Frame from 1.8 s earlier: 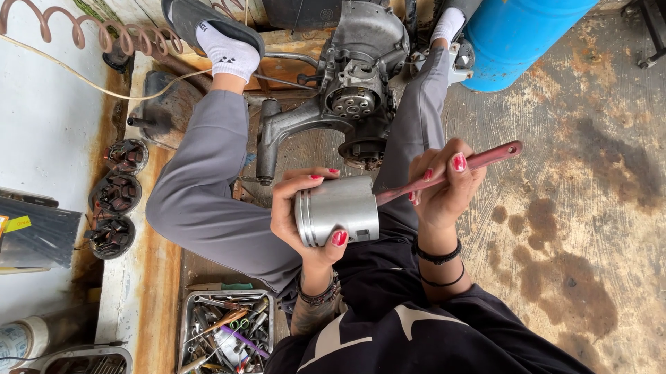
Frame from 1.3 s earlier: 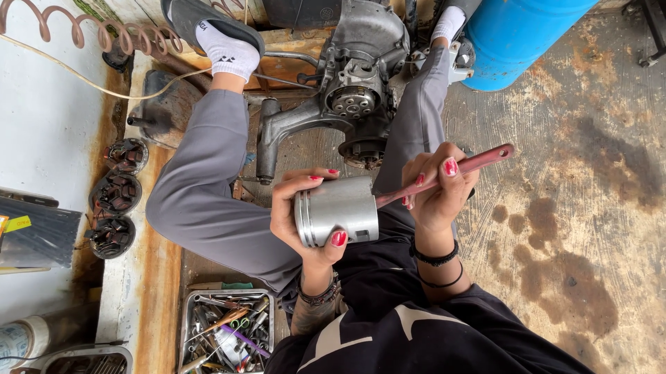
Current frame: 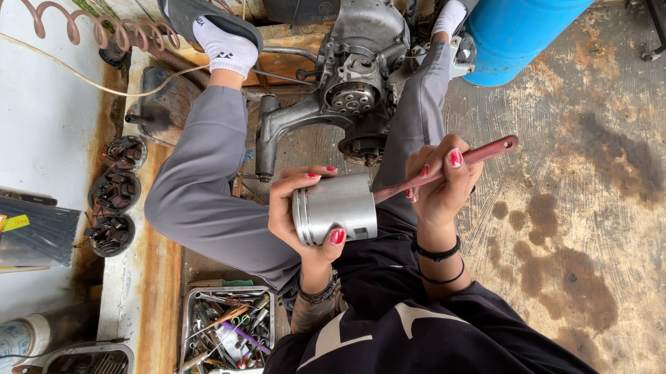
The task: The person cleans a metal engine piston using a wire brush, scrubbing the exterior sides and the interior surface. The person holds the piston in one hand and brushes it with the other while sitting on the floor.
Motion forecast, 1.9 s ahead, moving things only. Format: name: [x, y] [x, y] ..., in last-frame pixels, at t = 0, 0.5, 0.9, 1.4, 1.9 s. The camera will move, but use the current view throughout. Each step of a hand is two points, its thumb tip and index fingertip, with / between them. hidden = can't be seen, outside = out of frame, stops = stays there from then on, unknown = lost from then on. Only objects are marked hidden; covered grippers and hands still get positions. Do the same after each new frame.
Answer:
right hand: [460, 151]/[436, 175] [457, 149]/[432, 174] [454, 149]/[430, 175] [446, 156]/[423, 181] [452, 155]/[429, 181]

